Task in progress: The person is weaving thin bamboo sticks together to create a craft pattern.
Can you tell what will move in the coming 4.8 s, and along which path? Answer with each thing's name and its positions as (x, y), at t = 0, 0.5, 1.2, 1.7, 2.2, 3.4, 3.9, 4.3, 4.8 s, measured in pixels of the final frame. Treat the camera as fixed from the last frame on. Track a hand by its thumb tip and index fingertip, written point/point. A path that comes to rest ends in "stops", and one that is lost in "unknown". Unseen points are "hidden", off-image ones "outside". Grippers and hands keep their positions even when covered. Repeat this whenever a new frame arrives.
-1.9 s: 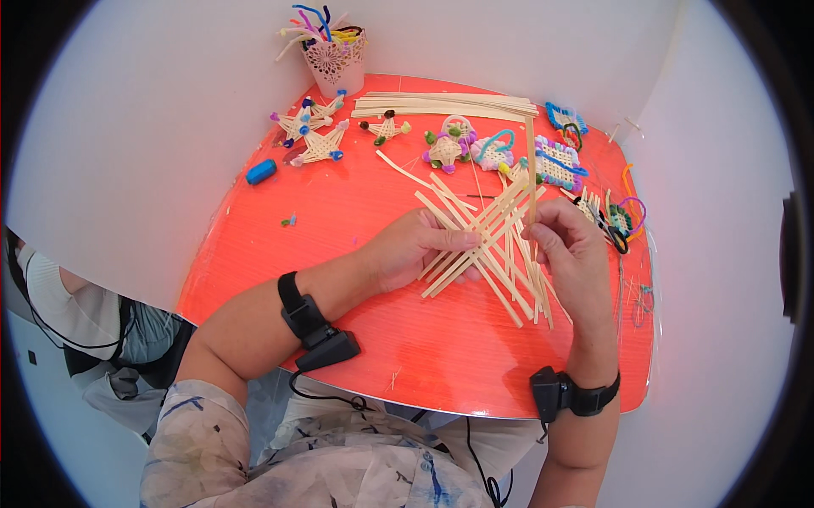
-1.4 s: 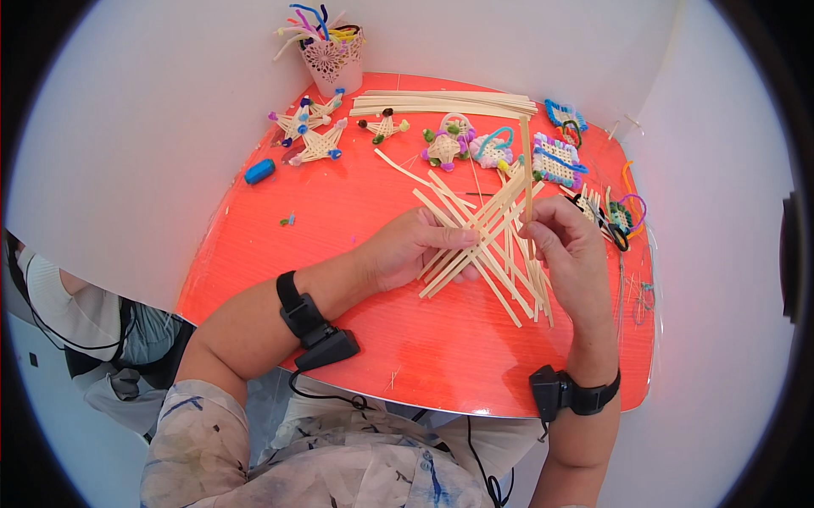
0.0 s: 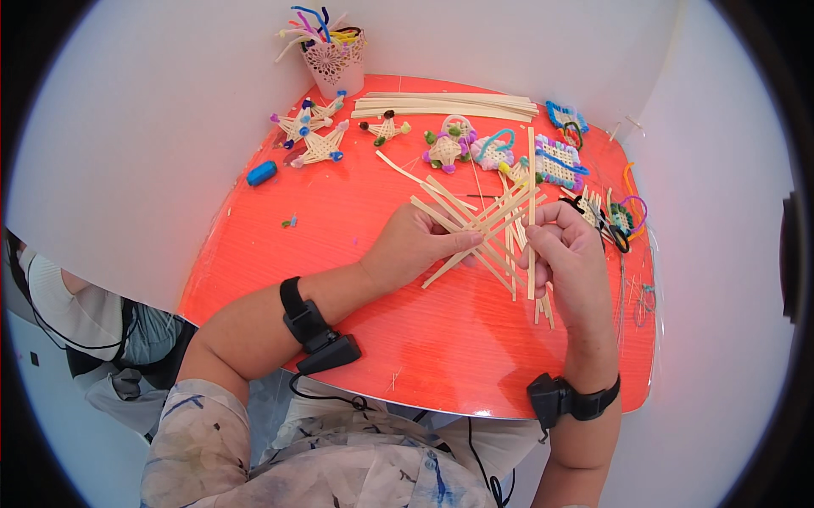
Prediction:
thin bamboo stick: (532, 212) (534, 213) (538, 209) (513, 214) (492, 223) stops
right hand: (533, 223)/(529, 225) (535, 222)/(530, 227) (540, 219)/(535, 227) (524, 232)/(523, 237) (510, 240)/(513, 242) (508, 241)/(509, 245) (505, 234)/(505, 243) stops

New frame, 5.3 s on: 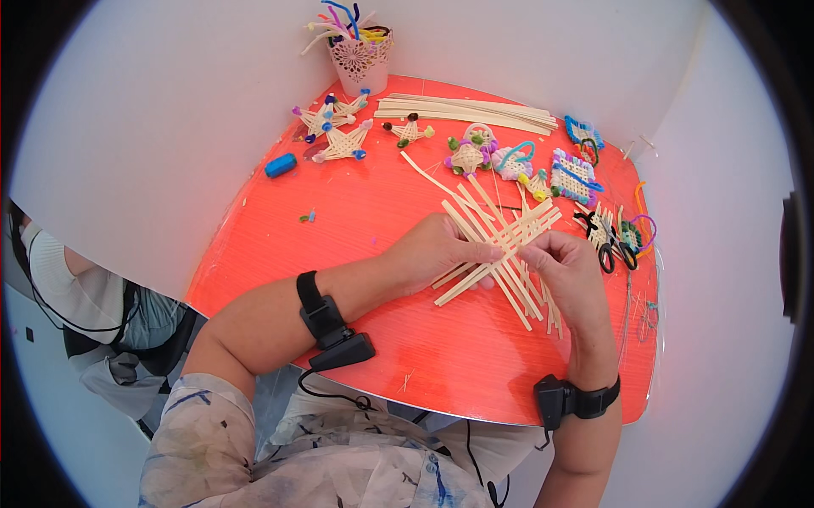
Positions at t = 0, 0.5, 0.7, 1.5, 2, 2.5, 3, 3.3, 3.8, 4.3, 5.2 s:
woven bamboo stick lattice: (502, 246) (499, 245) (493, 252) (467, 272) (469, 275) (468, 277) stops
left hand: (498, 249)/(497, 259) (497, 248)/(498, 256) (493, 231)/(491, 250) (443, 234)/(440, 220) (449, 273)/(460, 252) (448, 273)/(459, 257) (448, 274)/(454, 258) (447, 275)/(454, 259) (450, 276)/(454, 259) (450, 277)/(466, 256) (453, 279)/(461, 260)
right hand: (523, 248)/(522, 254) (519, 249)/(518, 256) (517, 249)/(514, 256) (495, 274)/(496, 269) (495, 276)/(498, 273) (497, 278)/(498, 275) (499, 279)/(500, 275) (500, 280)/(500, 275) (501, 281)/(501, 276) (488, 291)/(501, 276) (480, 303)/(499, 278)

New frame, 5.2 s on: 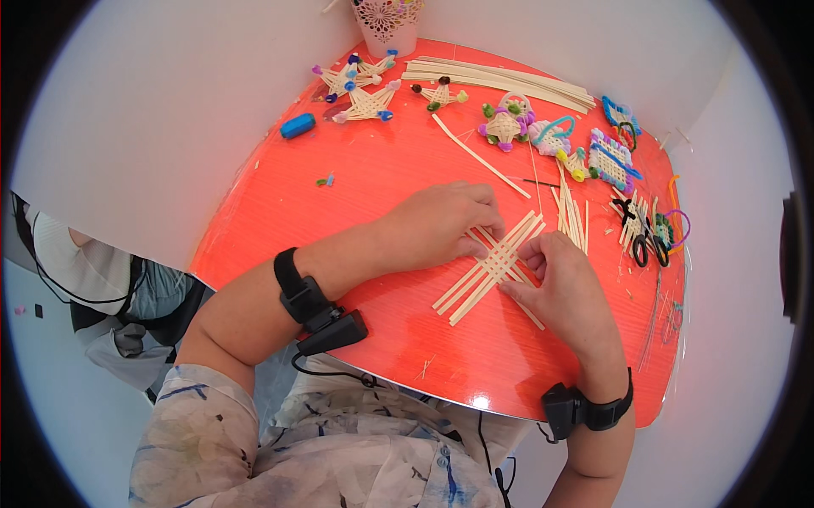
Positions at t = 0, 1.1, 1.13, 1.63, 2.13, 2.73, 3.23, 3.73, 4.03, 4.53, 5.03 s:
woven bamboo stick lattice: (500, 262) (503, 263) (503, 262) (506, 270) (515, 238) (548, 221) (551, 227) (544, 228) stops
left hand: (481, 257)/(492, 237) (479, 257)/(491, 235) (480, 257)/(491, 236) (481, 277)/(488, 240) (501, 238)/(497, 246) (538, 245)/(535, 243) (558, 255)/(559, 257) (536, 259)/(539, 251) (540, 253)/(543, 248) (536, 204)/(542, 214) (534, 195)/(542, 209)
right hand: (509, 286)/(531, 260) (522, 275)/(540, 261) (524, 275)/(542, 262) (531, 271)/(539, 264) (596, 203)/(583, 197) (568, 215)/(559, 212) (571, 221)/(565, 215) (566, 222)/(560, 220) (551, 242)/(549, 234) stops

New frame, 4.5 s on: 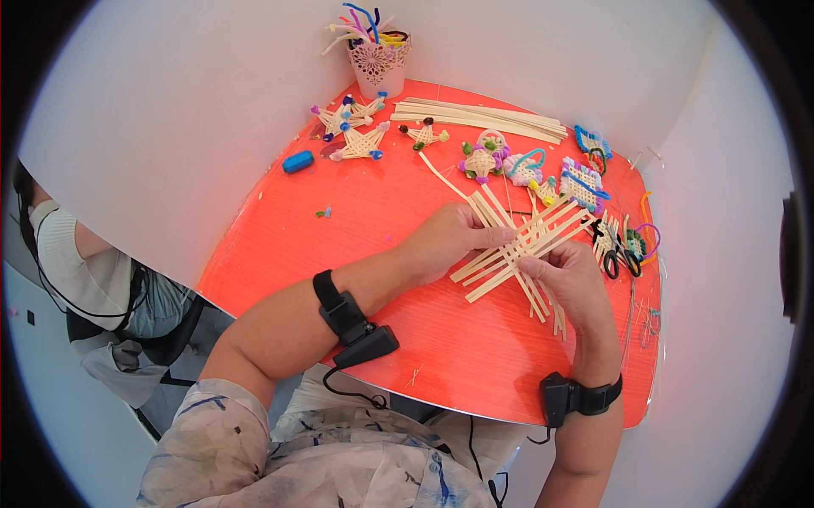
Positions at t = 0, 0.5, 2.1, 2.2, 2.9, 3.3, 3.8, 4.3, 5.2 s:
woven bamboo stick lattice: (516, 249) (514, 250) (502, 219) (503, 219) (503, 224) (503, 219) (505, 224) (510, 227) (519, 242)
thin bamboo stick: hidden hidden (555, 278) (556, 279) (561, 285) (559, 283) (582, 212) (569, 218) (569, 209)
left hand: (508, 229)/(515, 238) (506, 221)/(515, 233) (493, 211)/(497, 207) (493, 211)/(497, 208) (495, 216)/(499, 214) (494, 211)/(498, 212) (503, 225)/(499, 224) (510, 232)/(497, 228) (513, 241)/(514, 239)
right hand: (520, 260)/(520, 257) (519, 259)/(517, 253) (550, 284)/(561, 286) (551, 284)/(561, 286) (559, 290)/(564, 291) (571, 264)/(578, 263) (577, 228)/(580, 226) (562, 233)/(566, 235) (566, 240)/(565, 227)

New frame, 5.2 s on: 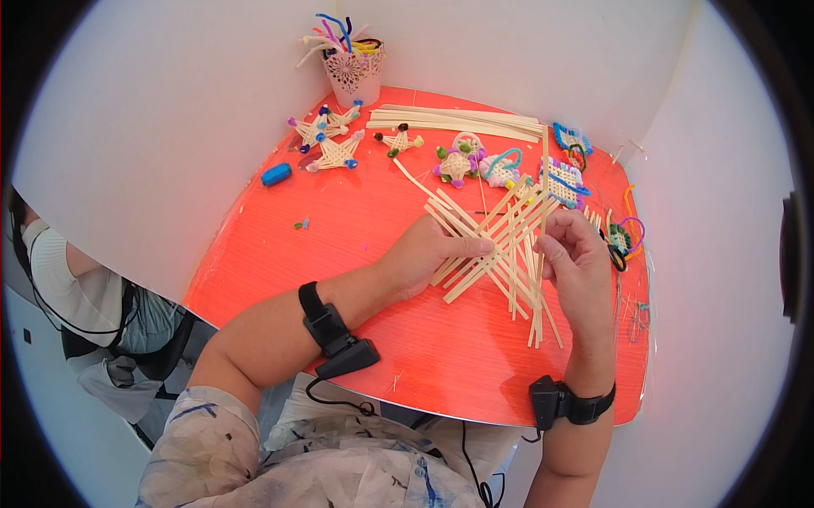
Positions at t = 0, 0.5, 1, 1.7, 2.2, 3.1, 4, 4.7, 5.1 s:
thin bamboo stick: (544, 207) (545, 207) (541, 213) (543, 211) (545, 215) (530, 208) (510, 239) stops
right hand: (543, 239)/(541, 226) (542, 237)/(541, 226) (540, 235)/(540, 237) (546, 233)/(542, 233) (548, 232)/(546, 234) (534, 241)/(532, 232) (528, 256)/(528, 252) (522, 259)/(523, 264) (518, 261)/(518, 264)

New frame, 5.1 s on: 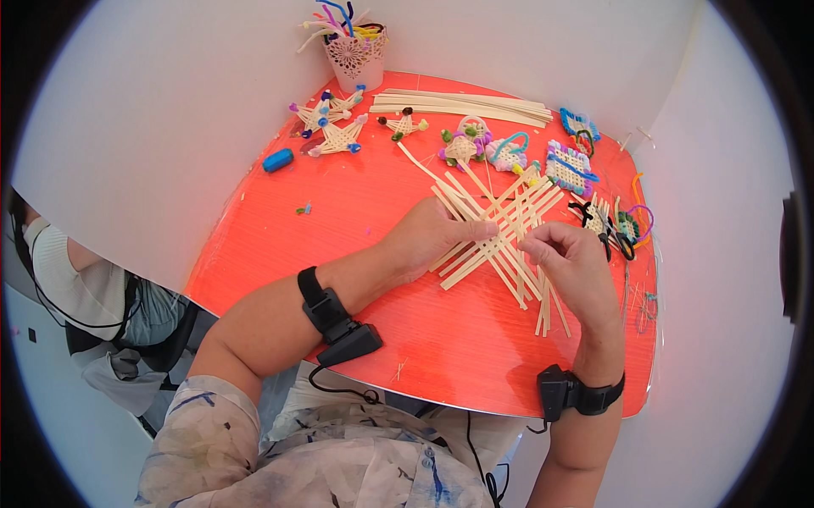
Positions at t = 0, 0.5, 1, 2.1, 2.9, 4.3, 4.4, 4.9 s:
woven bamboo stick lattice: (500, 232) (501, 239) (498, 235) (462, 257) (462, 264) stops
left hand: (494, 226)/(493, 226) (495, 230)/(495, 229) (493, 229)/(493, 225) (442, 252)/(450, 222) (435, 271)/(449, 243) stops
right hand: (525, 246)/(526, 250) (522, 248)/(523, 252) (524, 235)/(521, 250) (490, 257)/(494, 252) (482, 287)/(492, 259) (481, 285)/(493, 267) (481, 286)/(493, 267) (488, 279)/(499, 258)

